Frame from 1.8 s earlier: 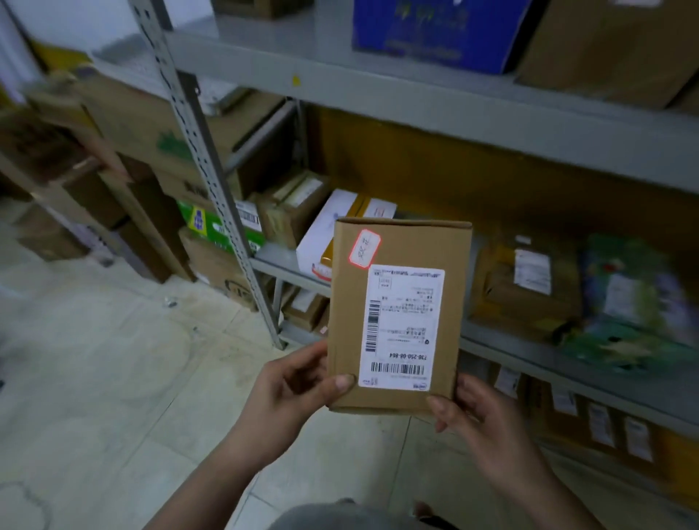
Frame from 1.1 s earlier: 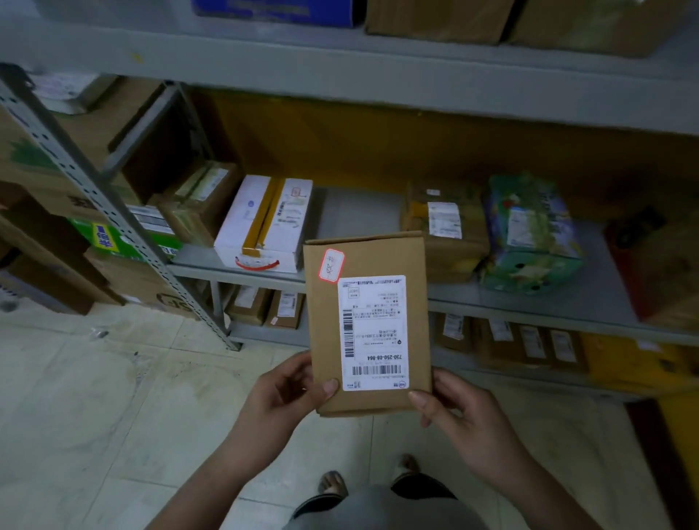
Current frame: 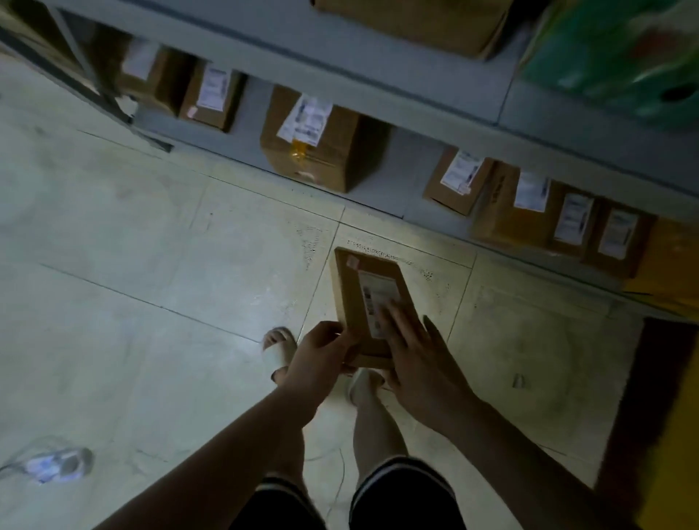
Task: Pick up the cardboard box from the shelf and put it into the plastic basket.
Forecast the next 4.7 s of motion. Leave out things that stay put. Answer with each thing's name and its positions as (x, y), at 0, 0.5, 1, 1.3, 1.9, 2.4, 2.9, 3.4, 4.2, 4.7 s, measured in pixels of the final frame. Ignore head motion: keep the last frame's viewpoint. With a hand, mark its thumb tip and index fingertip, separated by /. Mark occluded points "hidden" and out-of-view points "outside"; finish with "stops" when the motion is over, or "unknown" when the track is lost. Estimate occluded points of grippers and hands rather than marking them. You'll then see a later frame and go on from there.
flat cardboard box with red sticker at its corner: (375, 304) (391, 192) (390, 162) stops
flat cardboard box with red sticker at label's lower edge: (460, 178) (460, 178) (460, 178) (457, 167) (443, 200) (391, 275) (269, 254) hidden hidden hidden
left hand: (351, 331)/(354, 333) (335, 257)/(342, 253) (327, 251)/(334, 246) (330, 258)/(339, 253) (339, 280)/(349, 277) (347, 294)/(348, 297) (240, 302)/(257, 281) unknown
right hand: (380, 375)/(379, 307) (393, 227)/(384, 188) (391, 196)/(380, 168) (418, 191)/(434, 161) (426, 238)/(438, 203) (369, 307)/(390, 269) (278, 325)/(329, 249) unknown

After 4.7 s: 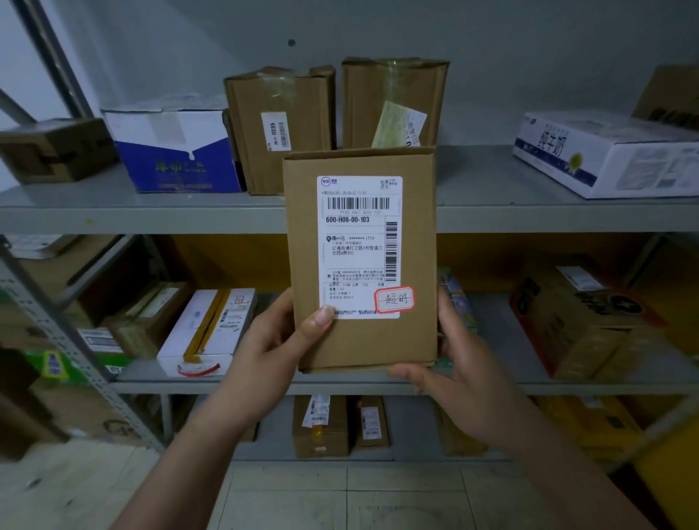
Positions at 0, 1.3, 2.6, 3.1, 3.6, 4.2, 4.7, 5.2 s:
flat cardboard box with red sticker at label's lower edge: (363, 258) (408, 346) hidden hidden hidden hidden hidden hidden
left hand: (326, 309)/(335, 286) (355, 391)/(359, 372) unknown
right hand: (390, 368)/(413, 272) (426, 411)/(433, 354) unknown

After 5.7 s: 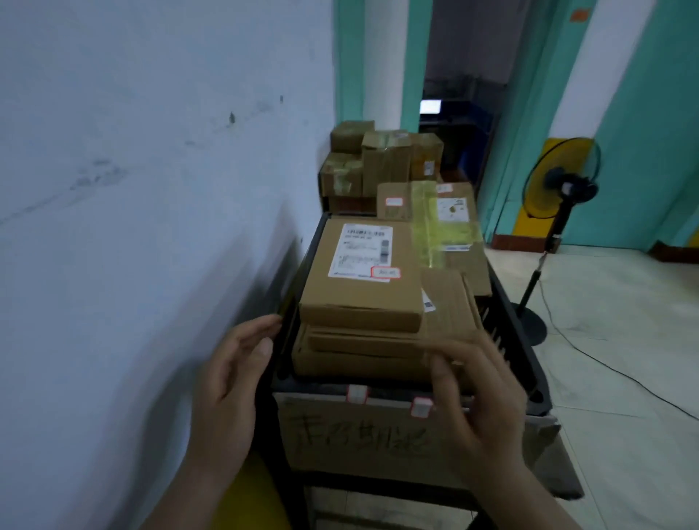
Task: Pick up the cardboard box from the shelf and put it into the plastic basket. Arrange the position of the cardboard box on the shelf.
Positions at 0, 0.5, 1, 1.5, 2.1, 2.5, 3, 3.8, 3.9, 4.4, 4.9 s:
left hand: (265, 341)/(278, 321) outside unknown
right hand: (438, 355)/(423, 347) outside unknown

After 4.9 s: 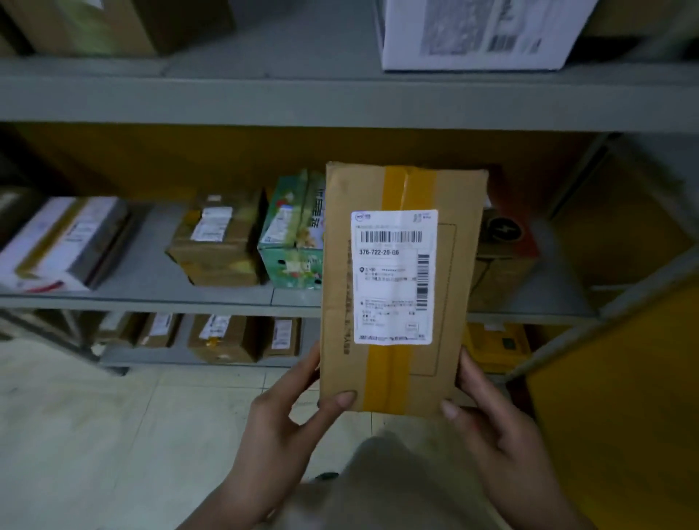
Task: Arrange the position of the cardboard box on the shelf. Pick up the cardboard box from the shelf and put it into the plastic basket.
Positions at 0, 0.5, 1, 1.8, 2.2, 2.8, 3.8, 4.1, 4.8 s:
cardboard box with yellow tape stripe: (398, 288) (363, 308) (341, 390) (362, 338) (364, 330) stops
small cardboard box with black printed characters: (398, 336) (398, 336) (398, 336) (398, 336) (398, 332) (399, 355) (353, 371) (336, 335) (350, 359)
left hand: (347, 400)/(331, 336) (322, 412)/(306, 351) (318, 434)/(322, 428) (350, 360)/(349, 350) (351, 340)/(344, 334) (387, 380)/(379, 371) (338, 415)/(331, 387) (295, 393)/(291, 345) (309, 423)/(310, 369)
right hand: (444, 409)/(455, 343) (414, 423)/(426, 357) (378, 442)/(376, 412) (380, 362)/(379, 352) (390, 346)/(390, 330) (406, 363)/(413, 368) (368, 406)/(375, 373) (343, 395)/(357, 342) (360, 425)/(381, 359)

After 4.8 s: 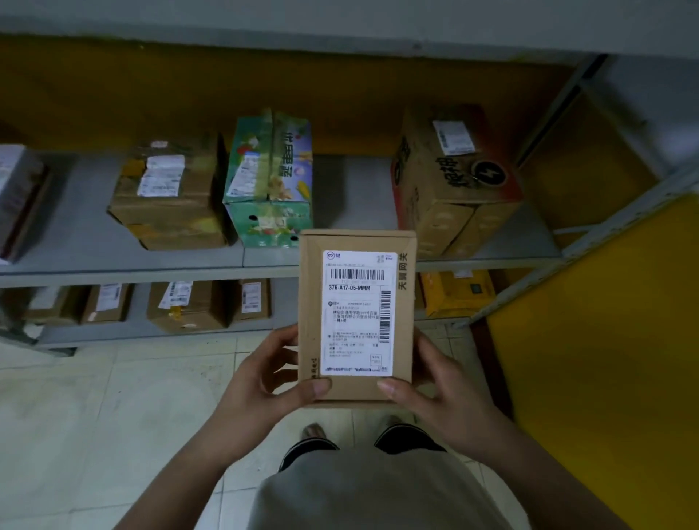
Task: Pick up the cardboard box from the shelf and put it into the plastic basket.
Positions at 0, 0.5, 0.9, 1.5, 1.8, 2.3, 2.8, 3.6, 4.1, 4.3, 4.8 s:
small cardboard box with black printed characters: (356, 317) (397, 357) (402, 352) (375, 293) stops
flat cardboard box with red sticker in label's middle: (405, 289) (405, 289) (405, 289) (405, 289) (405, 289) (405, 295) (406, 308) (393, 366) (339, 369) (318, 348) (302, 218)
left hand: (325, 388)/(313, 331) (388, 383)/(390, 387) (397, 362)/(395, 370) (365, 346)/(361, 344) (368, 360)/(366, 354) (372, 367)/(375, 360) (371, 382)/(377, 377) (360, 409)/(363, 410) (341, 389)/(339, 401) (319, 373)/(317, 381) (256, 347)/(269, 317)
right hand: (380, 383)/(391, 313) (424, 382)/(418, 393) (422, 369)/(418, 377) (387, 304)/(385, 307) (389, 304)/(388, 303) (404, 334)/(405, 310) (423, 324)/(429, 324) (411, 386)/(410, 391) (363, 393)/(361, 390) (350, 379)/(344, 369) (389, 340)/(378, 277)

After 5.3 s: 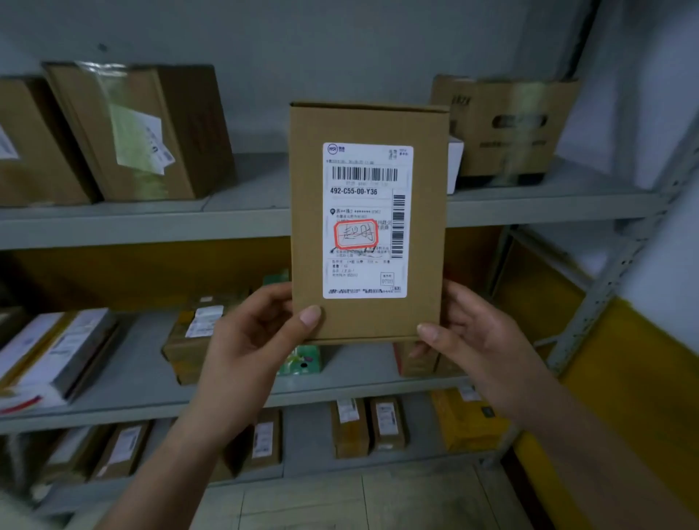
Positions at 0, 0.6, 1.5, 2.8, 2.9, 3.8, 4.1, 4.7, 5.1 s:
flat cardboard box with red sticker in label's middle: (368, 222) (390, 213) (384, 303) (581, 401) (573, 406) hidden hidden hidden hidden
left hand: (308, 318)/(317, 293) (340, 301)/(345, 277) (361, 367)/(356, 361) (526, 397)/(527, 409) (523, 396)/(525, 409) outside unknown
right hand: (422, 330)/(415, 280) (452, 312)/(445, 264) (439, 368)/(428, 335) (600, 458)/(620, 466) (581, 463)/(613, 466) unknown

